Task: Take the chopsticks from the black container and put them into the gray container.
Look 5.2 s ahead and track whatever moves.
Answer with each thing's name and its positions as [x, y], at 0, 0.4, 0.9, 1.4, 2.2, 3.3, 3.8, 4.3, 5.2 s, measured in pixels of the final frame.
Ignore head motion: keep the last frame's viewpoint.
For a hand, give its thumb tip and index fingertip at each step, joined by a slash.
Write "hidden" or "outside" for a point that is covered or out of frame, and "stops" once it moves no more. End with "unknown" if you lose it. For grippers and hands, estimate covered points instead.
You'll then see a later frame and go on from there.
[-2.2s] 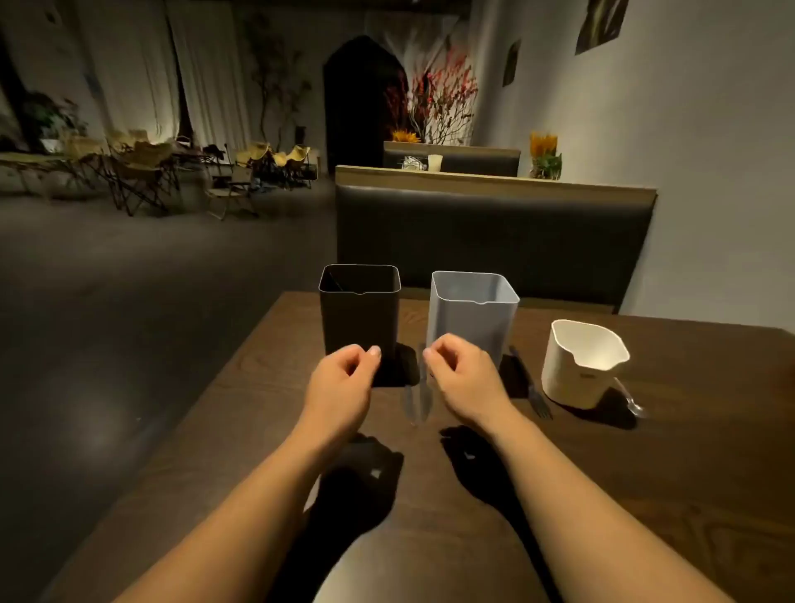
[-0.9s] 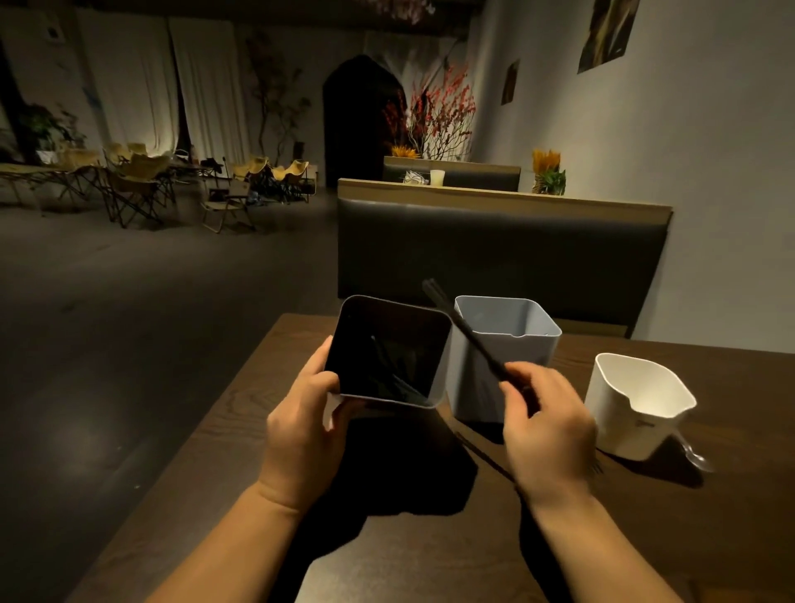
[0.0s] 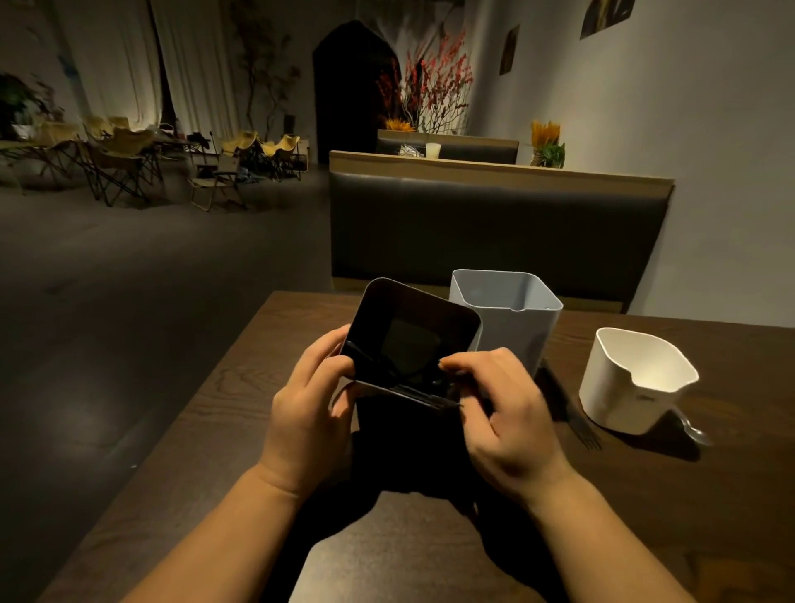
black container: [407, 344] [402, 337] [406, 354] [401, 341] [370, 343] [351, 337] stops
gray container: [509, 318] [509, 318] [509, 318] [509, 318] [509, 318] [506, 326] [520, 353] [496, 335] [495, 345]
black plastic fork: [571, 409] [571, 409] [571, 409] [571, 409] [571, 409] hidden hidden [586, 326] hidden
left hand: [366, 385]/[362, 354] [362, 378]/[353, 346] [357, 375]/[356, 345] [364, 373]/[353, 342] [346, 377]/[332, 332] [470, 361]/[470, 344] [463, 387]/[466, 378] [464, 377]/[458, 366] [472, 391]/[465, 354]
right hand: [466, 387]/[444, 358] [422, 399]/[442, 331] [404, 427]/[431, 350] [421, 400]/[443, 328] [390, 414]/[420, 347] [566, 433]/[576, 419] [595, 453]/[582, 445] [635, 350]/[622, 335] [536, 382]/[569, 324]

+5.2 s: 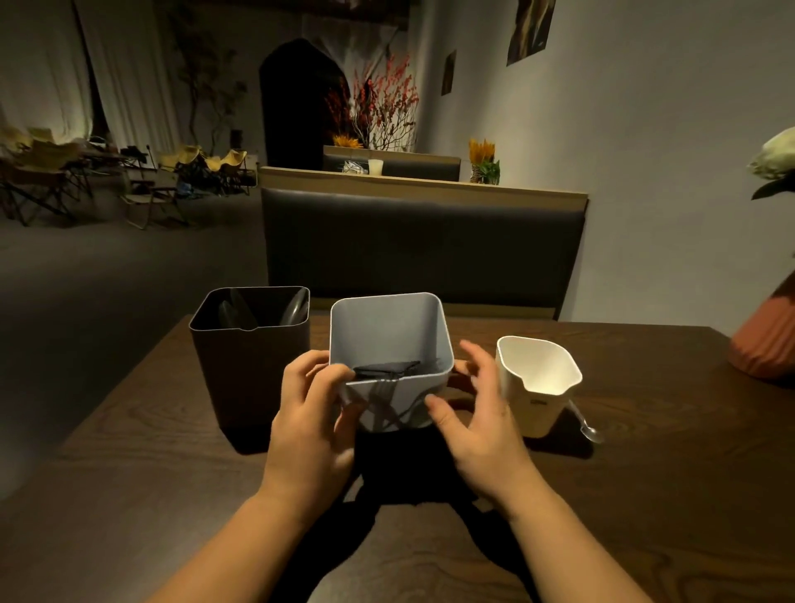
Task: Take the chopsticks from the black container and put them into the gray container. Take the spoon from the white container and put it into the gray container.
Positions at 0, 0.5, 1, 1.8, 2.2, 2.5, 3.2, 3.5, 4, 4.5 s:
gray container: [391, 361] [381, 353] [360, 358] stops
white container: [537, 384] [537, 384] [537, 384] [540, 375] [543, 390] [528, 391] [504, 370] [502, 361] stops
small clear spoon: [585, 423] [585, 423] [588, 406] [618, 352] [596, 369] hidden hidden hidden hidden hidden
left hand: [367, 409]/[353, 372] [372, 401]/[338, 333] [515, 410]/[522, 342] [508, 411]/[515, 398] [529, 418]/[530, 398] [535, 426]/[534, 401] [504, 398]/[479, 337] [603, 416]/[595, 363] outside outside
right hand: [423, 395]/[455, 335] [408, 404]/[438, 356] [593, 395]/[601, 404] [631, 352]/[628, 341] [592, 366]/[583, 359] [542, 362]/[539, 358] [539, 385]/[543, 347] [701, 339]/[702, 321] outside outside

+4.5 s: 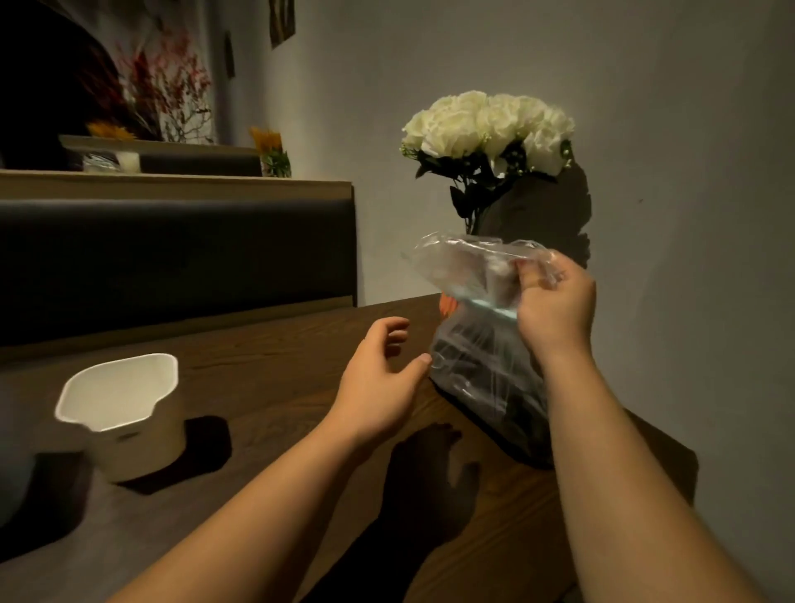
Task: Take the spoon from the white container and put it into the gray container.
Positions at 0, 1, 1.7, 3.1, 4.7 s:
clear plastic bag of cutlery: [491, 348] outside outside outside outside
light blue bag clip: [484, 306] outside outside [215, 417] [236, 462]
left hand: [431, 352]/[412, 313] outside outside [135, 399]/[105, 358] outside
right hand: [526, 258]/[512, 257] outside outside [291, 402]/[292, 400] outside

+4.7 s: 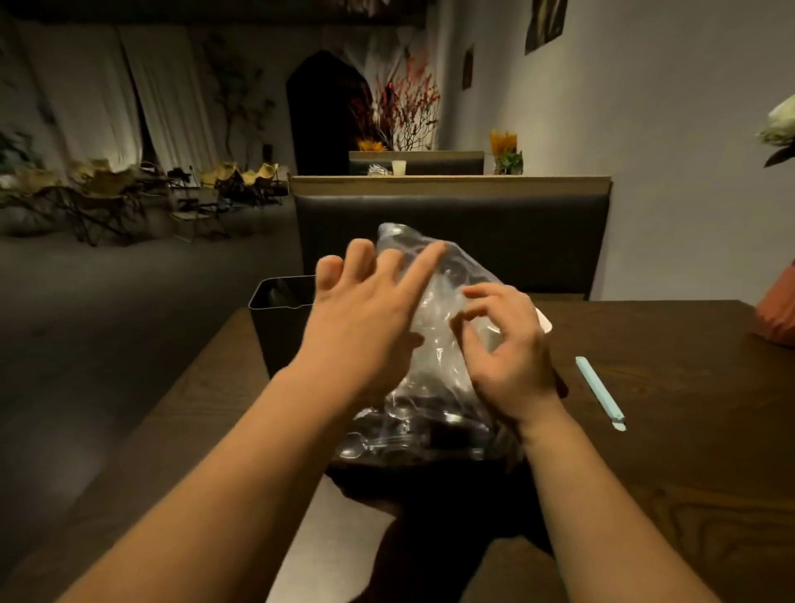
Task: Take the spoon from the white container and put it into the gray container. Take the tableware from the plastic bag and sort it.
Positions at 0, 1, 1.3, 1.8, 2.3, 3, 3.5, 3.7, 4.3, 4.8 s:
clear plastic bag of cutlery: [429, 367] [231, 408] [227, 412] [202, 415] [261, 437] [280, 445] [277, 414] [274, 410] [265, 417] [256, 414]
left hand: [427, 334]/[430, 234] [317, 399]/[310, 392] [328, 404]/[325, 411] [365, 466]/[353, 470] [226, 428]/[202, 403] [264, 492]/[257, 418] [253, 470]/[238, 408] [242, 468]/[225, 425] [250, 446]/[259, 391] [255, 358]/[253, 344]
right hand: [459, 317]/[461, 316] [351, 362]/[345, 376] [387, 335]/[374, 320] [310, 383]/[278, 376] [338, 453]/[310, 351] [335, 454]/[321, 375] [300, 410]/[268, 381] [321, 439]/[273, 387] [301, 437]/[253, 384] [270, 405]/[253, 386]

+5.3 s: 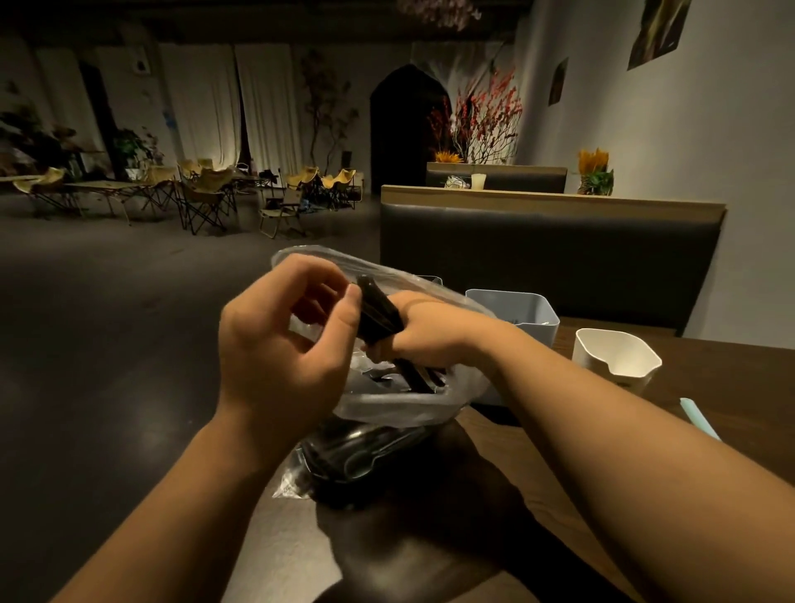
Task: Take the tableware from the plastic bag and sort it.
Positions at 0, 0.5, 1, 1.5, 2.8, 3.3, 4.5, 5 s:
clear plastic bag of cutlery: [373, 392] [410, 399] [365, 380] [350, 389] stops
bunch of plastic cutlery: [391, 333] [486, 243] [592, 346] [573, 371] [535, 383] [472, 345] [503, 360] [513, 368]
small clear spoon: hidden hidden hidden hidden [532, 414] [480, 370] [526, 392] hidden
left hand: [354, 284]/[349, 284] [419, 281]/[396, 225] [456, 423]/[453, 359] [578, 432]/[550, 372] [561, 438]/[557, 434] [512, 384]/[511, 400] [543, 413]/[536, 395] [535, 394]/[536, 400]
right hand: [369, 350]/[362, 335] [442, 237]/[451, 237] [582, 316]/[591, 324] [543, 366]/[539, 361] [606, 361]/[559, 370] [527, 414]/[528, 407] [512, 376]/[527, 378] [658, 336]/[658, 335]

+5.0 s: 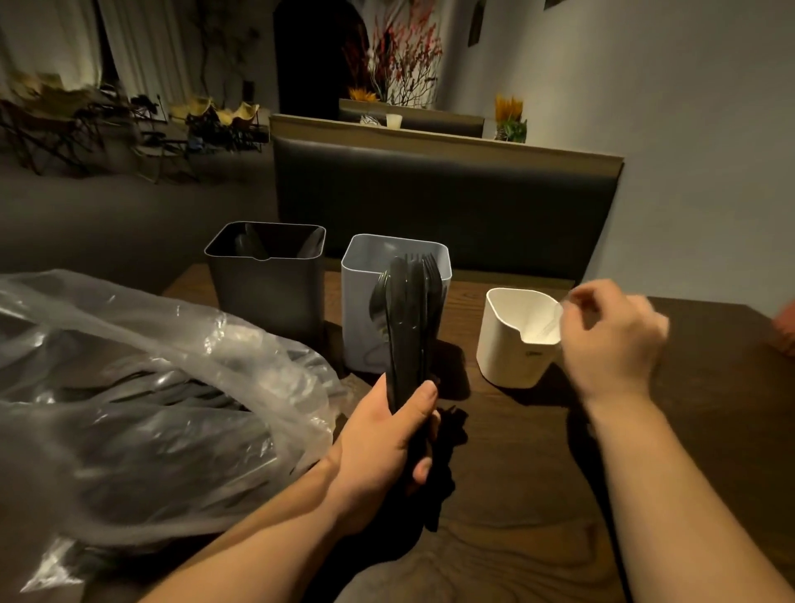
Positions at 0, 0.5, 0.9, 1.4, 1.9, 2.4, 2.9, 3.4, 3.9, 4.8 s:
bunch of plastic cutlery: [409, 348] [394, 339] [380, 339] [381, 331] [387, 332] [410, 340] [389, 342] [360, 330] [349, 322] [385, 328]
pair of black plastic forks: hidden hidden [442, 315] [496, 307] [433, 309] [471, 280] [536, 270] [497, 284] [434, 230] hidden
left hand: [435, 383]/[438, 387] [431, 379]/[422, 378] [411, 364]/[421, 382] [415, 366]/[433, 383] [409, 367]/[429, 385] [430, 390]/[455, 386] [421, 373]/[427, 381] [394, 361]/[403, 380] [385, 354]/[397, 366] [406, 363]/[423, 358]
right hand: [576, 296]/[575, 296] [405, 263]/[400, 253] [456, 252]/[450, 247] [508, 210]/[490, 199] [414, 266]/[410, 263] [486, 220]/[469, 215] [580, 224]/[582, 209] [511, 203]/[497, 204] [468, 159]/[451, 154] [430, 268]/[398, 287]

